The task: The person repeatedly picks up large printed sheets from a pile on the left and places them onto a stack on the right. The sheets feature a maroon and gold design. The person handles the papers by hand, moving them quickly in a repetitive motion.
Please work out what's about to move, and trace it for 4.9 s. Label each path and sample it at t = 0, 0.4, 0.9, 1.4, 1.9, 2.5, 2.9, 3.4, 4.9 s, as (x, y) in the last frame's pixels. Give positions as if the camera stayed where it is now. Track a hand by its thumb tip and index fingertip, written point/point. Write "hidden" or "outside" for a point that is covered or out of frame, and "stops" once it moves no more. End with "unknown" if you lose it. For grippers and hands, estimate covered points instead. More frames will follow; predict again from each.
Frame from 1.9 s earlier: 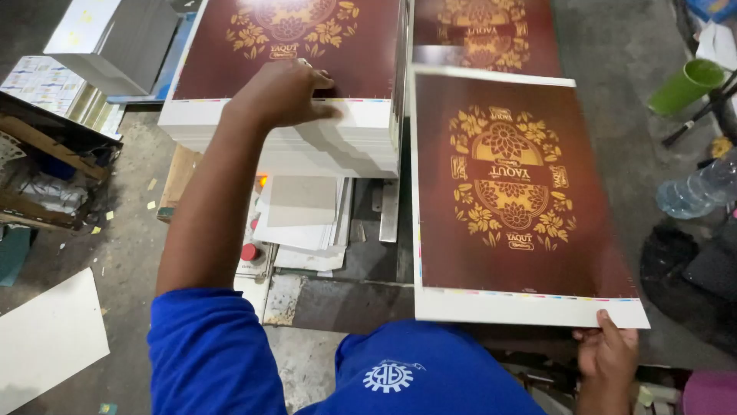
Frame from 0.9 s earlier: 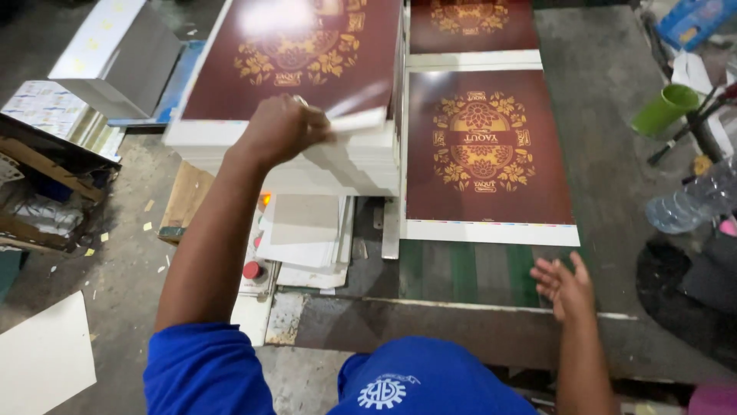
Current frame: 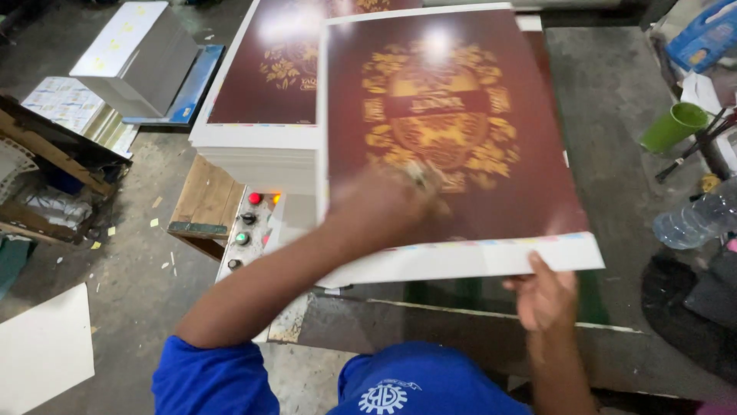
maroon and gold printed sheet: (443, 127) (528, 205) (509, 186) (500, 140) (569, 126) (569, 126) (569, 126) hidden hidden
maroon and gold printed sheet: (276, 58) (276, 58) (331, 77) (328, 68) (457, 122) (523, 184) (531, 199) (517, 143) (517, 143)
maroon and gold printed sheet: hidden hidden hidden hidden (330, 86) (330, 86) (330, 86) (340, 49) (505, 200)
left hand: (429, 208)/(430, 173) (351, 152)/(340, 109) (348, 126)/(341, 129) (349, 109)/(346, 108) (485, 246)/(476, 223) (384, 161)/(363, 121) (382, 158)/(350, 121) (359, 129)/(349, 127) (363, 146)/(348, 119)
right hand: (532, 251)/(536, 246) (598, 335)/(604, 322) (565, 287)/(566, 283) (549, 217)/(537, 220) (487, 268)/(477, 239) (582, 334)/(586, 329) (572, 313)/(578, 300) (557, 246)/(563, 239) (572, 316)/(578, 305)

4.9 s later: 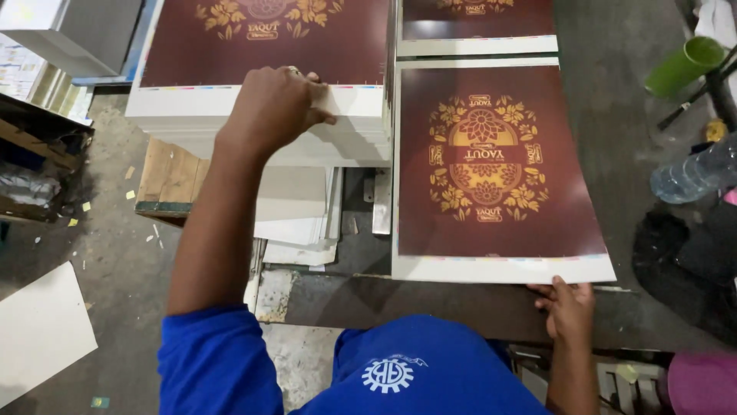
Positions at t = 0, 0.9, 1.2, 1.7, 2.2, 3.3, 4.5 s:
maroon and gold printed sheet: (489, 165) (521, 85) (521, 85) (521, 85) hidden hidden hidden
maroon and gold printed sheet: (267, 25) (366, 92) (452, 128) (512, 191) (497, 156) hidden hidden
maroon and gold printed sheet: hidden (176, 46) (176, 46) (273, 13) (294, 62) (495, 146) (491, 52)
maroon and gold printed sheet: hidden hidden hidden hidden hidden (263, 24) (324, 90)
left hand: (332, 117)/(313, 86) (461, 261)/(441, 211) (320, 106)/(312, 79) (296, 70)/(300, 61) (341, 136)/(337, 124) (332, 122)/(324, 59) (391, 151)/(385, 148)
right hand: (556, 277)/(562, 266) (494, 221)/(483, 209) (558, 262)/(561, 251) (590, 304)/(597, 293) (566, 254)/(569, 248) (577, 281)/(580, 274) (560, 249)/(561, 238)

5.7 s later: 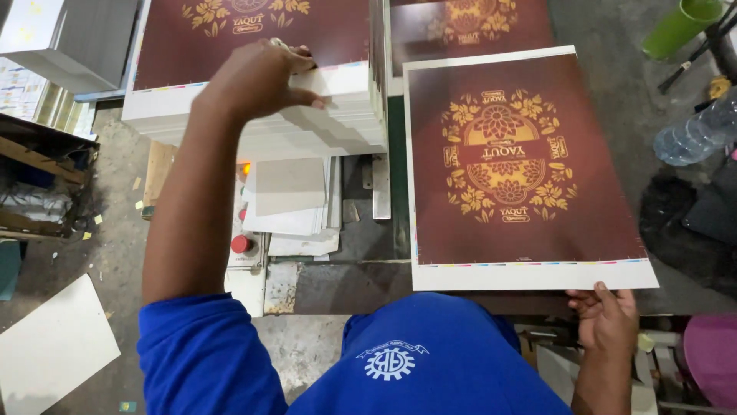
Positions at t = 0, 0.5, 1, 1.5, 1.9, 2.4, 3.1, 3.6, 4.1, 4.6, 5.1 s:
maroon and gold printed sheet: (509, 165) (490, 157) (455, 4) (455, 4) (455, 4) (455, 4) hidden hidden hidden hidden hidden
maroon and gold printed sheet: (253, 23) (249, 36) (287, 70) (391, 97) (489, 145) (490, 166) (453, 26) (453, 26) (453, 26) (453, 26) hidden
maroon and gold printed sheet: hidden hidden (102, 50) (102, 50) (102, 50) (148, 71) (245, 116) (372, 114) (490, 157) (483, 167) (461, 109)
maroon and gold printed sheet: hidden hidden hidden hidden hidden hidden (130, 75) (130, 75) (130, 75) (214, 53) (261, 61)
left hand: (321, 108)/(310, 56) (308, 63)/(307, 68) (388, 159)/(381, 140) (416, 187)/(408, 166) (321, 117)/(302, 69) unknown
right hand: (598, 282)/(599, 274) (570, 268)/(575, 256) (554, 222)/(560, 209) (533, 216)/(528, 211) (589, 269)/(592, 254) (580, 272)/(584, 260) (524, 232)/(525, 215) (529, 227)/(526, 213) (594, 275)/(596, 271) (582, 275)/(590, 265) (565, 218)/(568, 210)

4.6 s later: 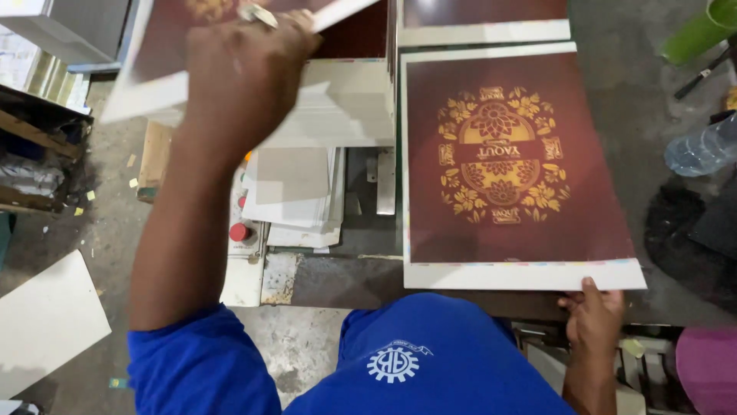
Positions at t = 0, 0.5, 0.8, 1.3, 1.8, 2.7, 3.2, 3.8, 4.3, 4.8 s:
maroon and gold printed sheet: (504, 164) (487, 101) (487, 101) (487, 101) (487, 101) hidden hidden hidden hidden hidden
maroon and gold printed sheet: (236, 21) (286, 34) (344, 64) (475, 103) (516, 167) outside outside outside outside hidden
maroon and gold printed sheet: hidden (135, 30) (135, 30) (135, 30) (272, 10) (298, 55) (349, 95) (512, 157) (500, 142) outside
maroon and gold printed sheet: hidden hidden hidden hidden hidden (119, 3) (119, 3) (119, 3) outside outside
left hand: (298, 27)/(290, 46) (371, 99)/(366, 91) (459, 216)/(458, 193) (345, 68)/(348, 70) (319, 76)/(317, 42) (413, 185)/(409, 165) (443, 249)/(435, 198) (359, 94)/(318, 38) (336, 64)/(326, 44) (367, 105)/(356, 94)
right hand: (586, 279)/(595, 269) (574, 221)/(577, 212) (514, 225)/(510, 205) (573, 251)/(577, 239) (590, 284)/(599, 272) (548, 230)/(558, 218) (535, 219)/(533, 207) (590, 277)/(598, 268) (572, 256)/(579, 247) (546, 229)/(556, 218)

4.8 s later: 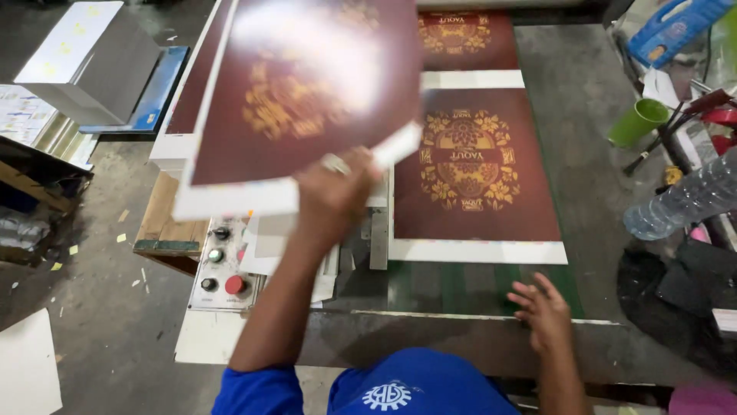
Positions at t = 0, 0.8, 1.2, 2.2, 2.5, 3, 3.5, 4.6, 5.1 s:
maroon and gold printed sheet: (309, 81) (479, 181) (487, 216) (461, 93) (461, 93) (461, 93) (461, 93) hidden hidden
maroon and gold printed sheet: (190, 86) (190, 86) (190, 86) (360, 133) (416, 144) (485, 219) (483, 225) hidden (469, 105)
maroon and gold printed sheet: hidden hidden hidden (213, 119) (213, 119) (213, 119) (268, 100) (456, 157) (498, 221)
left hand: (377, 169)/(369, 160) (348, 164)/(335, 137) (335, 147)/(307, 123) (457, 268)/(452, 243) (453, 286)/(436, 245) (323, 165)/(304, 116) (292, 98)/(288, 106) (418, 262)/(411, 233) (331, 157)/(314, 118)
right hand: (532, 285)/(539, 275) (564, 310)/(573, 290) (568, 325)/(573, 315) (488, 289)/(482, 265) (508, 277)/(503, 270) (565, 334)/(569, 324) (564, 336)/(570, 326) (525, 287)/(525, 278) (572, 334)/(574, 325)

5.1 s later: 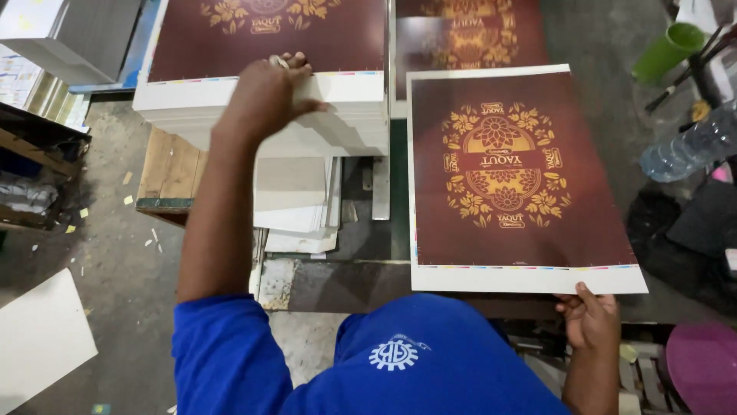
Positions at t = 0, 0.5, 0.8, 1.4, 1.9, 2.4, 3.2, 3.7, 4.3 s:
maroon and gold printed sheet: (507, 173) (502, 174) (499, 157) (528, 95) (528, 95) (528, 95) hidden hidden hidden
maroon and gold printed sheet: (271, 25) (240, 27) (288, 40) (370, 77) (444, 117) (515, 157) (483, 124) (483, 124) hidden
maroon and gold printed sheet: hidden hidden hidden (220, 32) (220, 32) (277, 34) (291, 47) (376, 88) (487, 146)
left hand: (326, 110)/(306, 66) (281, 47)/(280, 52) (313, 89)/(308, 102) (453, 222)/(444, 202) (342, 132)/(338, 106) (306, 107)/(294, 84) (313, 110)/(306, 107) (453, 238)/(446, 209) (339, 129)/(325, 72)
right hand: (580, 284)/(582, 275) (571, 285)/(575, 276) (558, 259)/(562, 251) (486, 228)/(479, 207) (560, 255)/(561, 243) (590, 297)/(591, 289) (551, 233)/(551, 227) (485, 230)/(475, 207) (582, 282)/(583, 270)

